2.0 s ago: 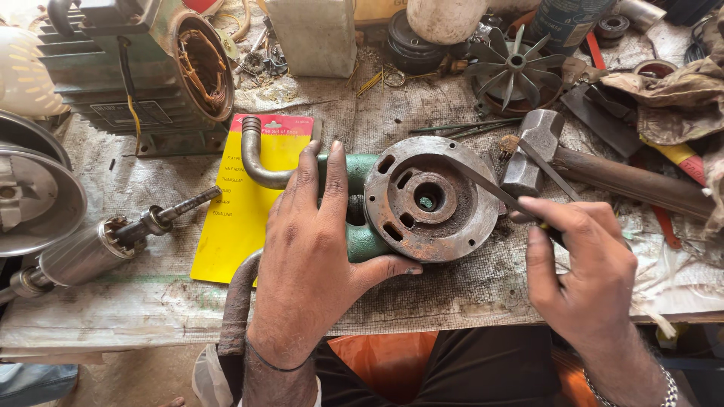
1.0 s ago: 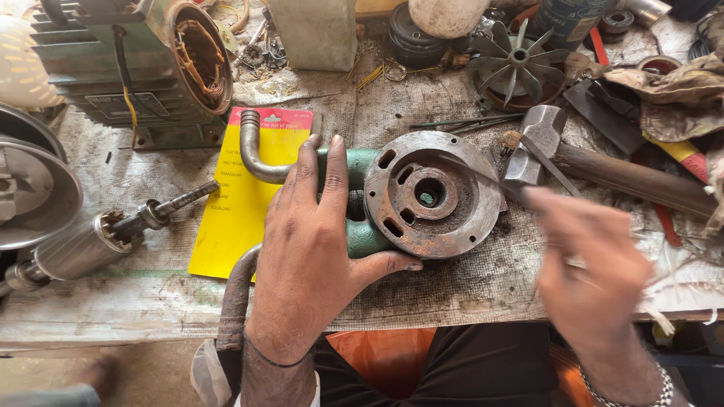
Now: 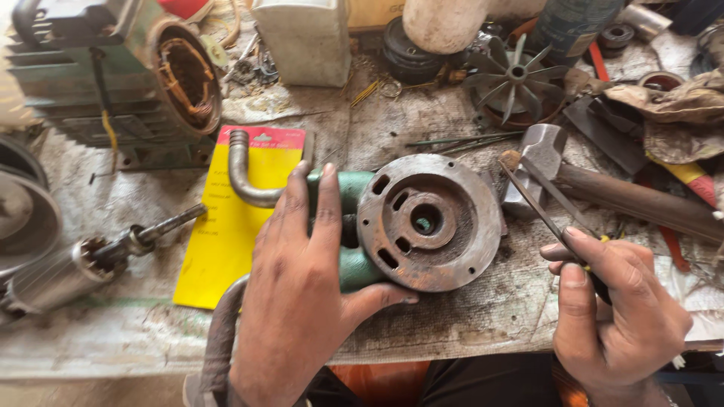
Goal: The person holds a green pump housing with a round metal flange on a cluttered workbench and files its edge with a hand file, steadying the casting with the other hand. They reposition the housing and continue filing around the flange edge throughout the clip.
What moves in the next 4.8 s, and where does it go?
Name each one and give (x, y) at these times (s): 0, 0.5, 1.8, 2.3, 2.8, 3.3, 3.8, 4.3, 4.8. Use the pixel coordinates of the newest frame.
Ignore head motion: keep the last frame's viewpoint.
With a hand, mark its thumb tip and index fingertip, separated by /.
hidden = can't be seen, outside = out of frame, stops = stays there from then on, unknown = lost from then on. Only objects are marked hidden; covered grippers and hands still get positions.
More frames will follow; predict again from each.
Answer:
hand file with black and yellow handle: (554, 230) (504, 239) (530, 254) (554, 251) (517, 250) (515, 253) (534, 242) (530, 244) (525, 241)
left hand: (398, 296)/(319, 174) (412, 288)/(328, 164) (417, 276)/(325, 160) (411, 278)/(330, 155) (409, 280)/(329, 154) (419, 274)/(328, 156) (401, 271)/(314, 150) (385, 279)/(305, 145) (393, 276)/(314, 146)
right hand: (575, 265)/(582, 232) (545, 263)/(535, 239) (552, 297)/(548, 268) (570, 271)/(567, 241) (551, 266)/(535, 248) (526, 276)/(530, 255) (544, 266)/(554, 247) (536, 263)/(546, 245) (535, 261)/(543, 243)

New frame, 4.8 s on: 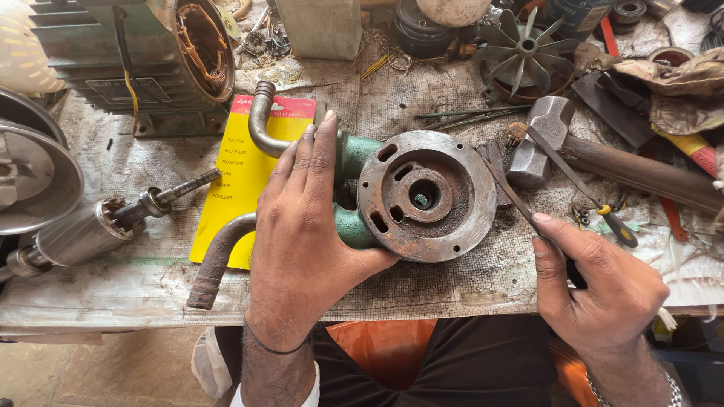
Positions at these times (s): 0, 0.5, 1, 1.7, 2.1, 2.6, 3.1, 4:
hand file with black and yellow handle: (528, 216) (530, 215) (524, 213) (536, 208) (531, 206) (513, 200) (490, 188) (497, 197)
left hand: (398, 245)/(325, 114) (401, 248)/(327, 115) (401, 247)/(329, 115) (407, 245)/(333, 122) (405, 236)/(332, 134) (418, 219)/(353, 151) (373, 236)/(356, 159) (359, 239)/(356, 161)
right hand: (537, 235)/(545, 218) (537, 235)/(547, 217) (535, 234)/(541, 215) (539, 225)/(550, 206) (545, 227)/(547, 200) (546, 229)/(530, 196) (529, 223)/(490, 179) (526, 226)/(510, 196)

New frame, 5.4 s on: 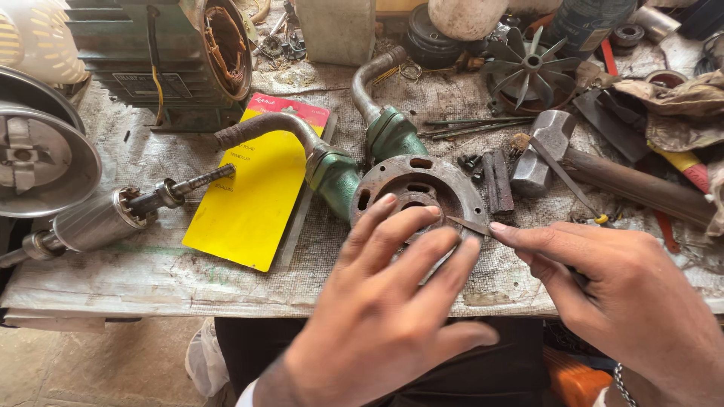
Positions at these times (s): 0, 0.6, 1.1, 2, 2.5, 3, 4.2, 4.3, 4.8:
hand file with black and yellow handle: (501, 234) (495, 225) (492, 229) (502, 226) (507, 239) (520, 245) (494, 223) (491, 215) (501, 233)
left hand: (484, 343)/(470, 242) (492, 316)/(468, 220) (514, 322)/(470, 217) (543, 328)/(477, 217) (551, 354)/(486, 226) (565, 361)/(494, 232) (486, 309)/(469, 211) (496, 307)/(465, 207) (548, 369)/(470, 214)
right hand: (539, 268)/(506, 231) (527, 250)/(501, 220) (531, 270)/(494, 229) (549, 272)/(521, 237) (546, 281)/(515, 236) (560, 289)/(532, 248) (528, 261)/(498, 227) (539, 255)/(506, 221) (530, 269)/(493, 220)

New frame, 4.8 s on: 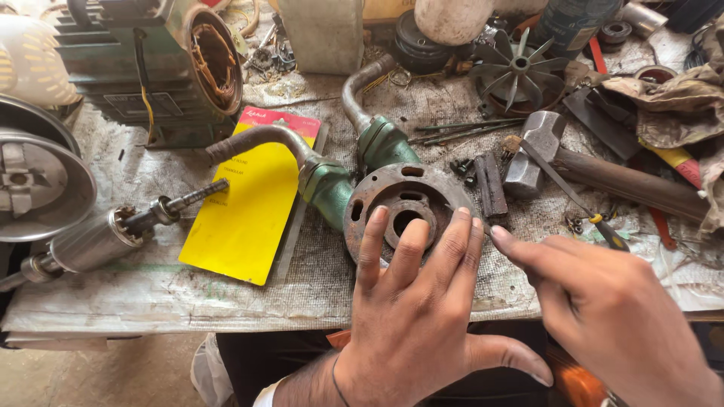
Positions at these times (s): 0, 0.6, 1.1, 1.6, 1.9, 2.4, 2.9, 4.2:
hand file with black and yellow handle: (498, 235) (490, 233) (492, 221) (498, 248) (511, 248) (516, 253) (498, 234) (490, 220)
left hand: (549, 372)/(465, 218) (545, 376)/(457, 222) (554, 376)/(458, 217) (546, 383)/(458, 237) (550, 379)/(476, 239) (586, 374)/(484, 243) (552, 358)/(472, 232) (536, 332)/(444, 209)
right hand: (529, 270)/(489, 222) (522, 274)/(491, 230) (542, 268)/(505, 224) (538, 290)/(500, 239) (555, 295)/(517, 248) (560, 298)/(525, 248) (536, 278)/(507, 237) (536, 261)/(502, 222)

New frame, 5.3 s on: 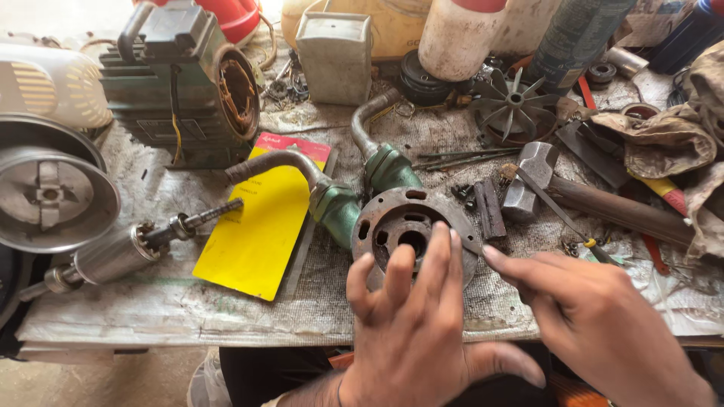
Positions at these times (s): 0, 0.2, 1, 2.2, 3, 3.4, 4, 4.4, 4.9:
hand file with black and yellow handle: (488, 253) (480, 236) (485, 252) (507, 267) (514, 271) (508, 263) (521, 279) (517, 272) (519, 278)
left hand: (539, 366)/(441, 235) (535, 351)/(435, 226) (538, 361)/(439, 235) (565, 388)/(466, 250) outside/(484, 262) (583, 399)/(484, 254) outside/(488, 261) outside/(488, 265) outside/(494, 268)
right hand: (515, 287)/(477, 245) (527, 275)/(496, 238) (521, 283)/(488, 248) (558, 315)/(516, 267) (560, 322)/(526, 272) (545, 319)/(517, 269) (565, 327)/(526, 279) (565, 332)/(532, 276) (559, 338)/(514, 276)

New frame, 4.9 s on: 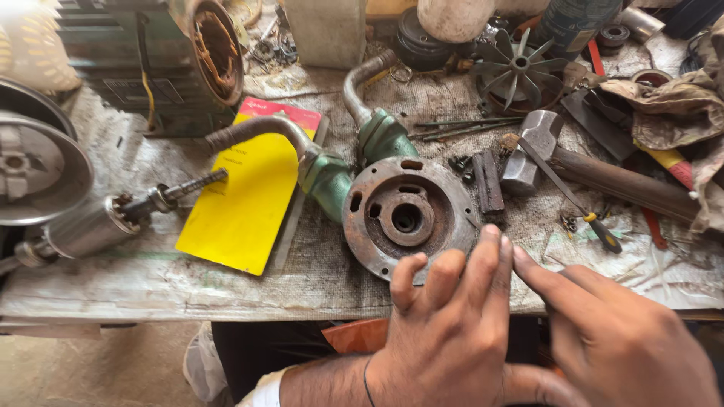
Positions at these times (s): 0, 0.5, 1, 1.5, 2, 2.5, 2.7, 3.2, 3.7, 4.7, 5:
hand file with black and yellow handle: (514, 253) (512, 251) (510, 248) (510, 248) (511, 247) (513, 245) (516, 246) (513, 233) (484, 214) (476, 212) (475, 211)
left hand: (561, 391)/(490, 242) (564, 396)/(490, 242) (568, 402)/(490, 235) (567, 401)/(488, 238) (555, 392)/(487, 246) (573, 396)/(493, 234) (562, 395)/(492, 245) (569, 390)/(492, 231) (539, 334)/(449, 210) (523, 320)/(436, 198) (519, 324)/(434, 201)
right hand: (550, 311)/(509, 251) (552, 306)/(516, 252) (557, 309)/(522, 249) (559, 301)/(524, 241) (548, 308)/(517, 247) (553, 302)/(526, 247) (558, 300)/(526, 246) (551, 298)/(525, 231) (528, 253)/(500, 218) (517, 241)/(476, 204) (520, 246)/(488, 213)

